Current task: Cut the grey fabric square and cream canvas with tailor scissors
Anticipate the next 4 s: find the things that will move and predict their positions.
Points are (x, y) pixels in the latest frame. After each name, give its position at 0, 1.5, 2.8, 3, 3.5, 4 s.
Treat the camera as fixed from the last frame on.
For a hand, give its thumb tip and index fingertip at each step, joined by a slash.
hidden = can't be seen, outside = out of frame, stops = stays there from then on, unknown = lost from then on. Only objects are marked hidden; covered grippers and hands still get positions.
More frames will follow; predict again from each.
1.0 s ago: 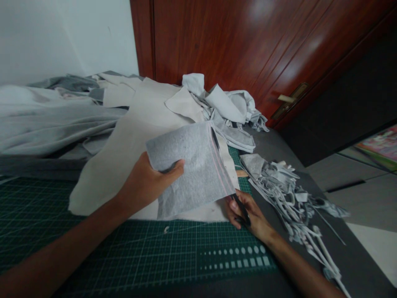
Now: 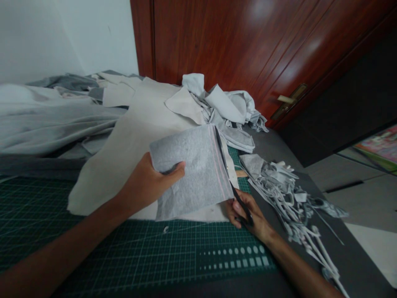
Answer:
black tailor scissors: (234, 191) (233, 190) (230, 186) (228, 183) stops

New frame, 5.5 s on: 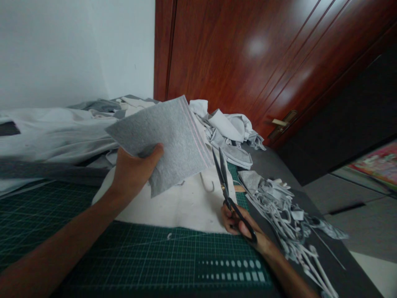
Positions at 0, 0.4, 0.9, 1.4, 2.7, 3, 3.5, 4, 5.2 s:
grey fabric square: (167, 143) (164, 140) (171, 147) (169, 144) (167, 143) (167, 142) (169, 145) (172, 147) (177, 151)
left hand: (162, 146)/(151, 137) (160, 143)/(147, 133) (166, 149)/(155, 140) (165, 149)/(155, 138) (165, 150)/(152, 137) (166, 151)/(152, 136) (168, 151)/(159, 141) (171, 154)/(158, 140) (172, 157)/(158, 141)
right hand: (240, 224)/(229, 221) (239, 225)/(228, 221) (238, 225)/(227, 222) (238, 227)/(226, 222) (234, 223)/(228, 221) (232, 223)/(228, 221) (235, 224)/(227, 220) (242, 232)/(225, 220) (263, 263)/(224, 224)

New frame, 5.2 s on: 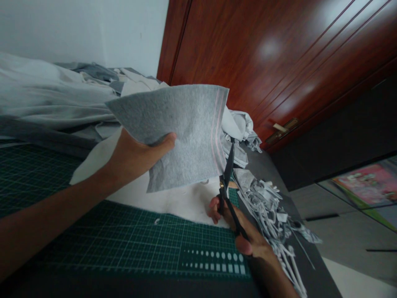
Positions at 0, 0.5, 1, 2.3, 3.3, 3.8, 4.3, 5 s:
left hand: (172, 140)/(159, 119) (173, 139)/(161, 117) (172, 138)/(163, 118) (172, 139)/(149, 102) (171, 137)/(151, 104) (171, 138)/(154, 108) (171, 139)/(150, 105) (171, 139)/(157, 114)
right hand: (255, 259)/(215, 217) (252, 255)/(214, 212) (250, 255)/(216, 215) (247, 256)/(220, 216) (241, 251)/(219, 217) (238, 248)/(219, 217) (235, 242)/(219, 217) (235, 239)/(220, 217)

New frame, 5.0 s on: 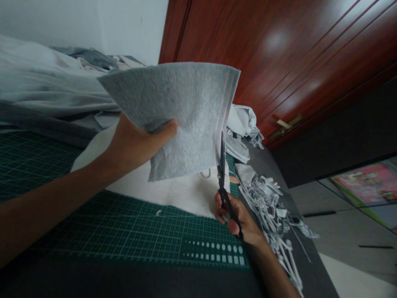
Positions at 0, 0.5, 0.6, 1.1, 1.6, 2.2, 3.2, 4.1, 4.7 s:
left hand: (173, 129)/(159, 103) (174, 130)/(164, 106) (173, 130)/(166, 107) (173, 129)/(168, 106) (172, 129)/(169, 107) (173, 128)/(164, 97) (172, 129)/(166, 104) (173, 127)/(169, 108) (173, 127)/(170, 107)
right hand: (236, 232)/(221, 211) (239, 234)/(220, 211) (238, 234)/(219, 211) (236, 233)/(218, 212) (233, 234)/(216, 213) (213, 223)/(209, 211) (214, 215)/(214, 213) stops

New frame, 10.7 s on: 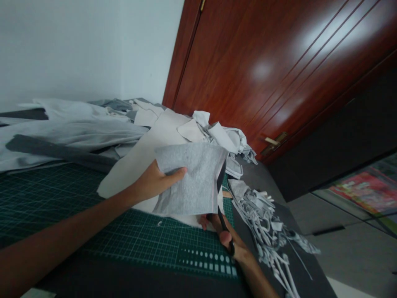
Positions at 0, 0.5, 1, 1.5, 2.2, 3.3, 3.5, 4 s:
grey fabric square: hidden (193, 184) (193, 189) (204, 163) (191, 173) (205, 153) (212, 148) (222, 128)
black tailor scissors: (220, 214) (230, 224) (226, 234) (224, 196) (214, 193) (222, 181) (224, 179) (216, 179)
right hand: (229, 239)/(204, 224) (244, 251)/(205, 231) (210, 259)/(201, 235) (214, 211)/(200, 182) (202, 205)/(193, 194) unknown

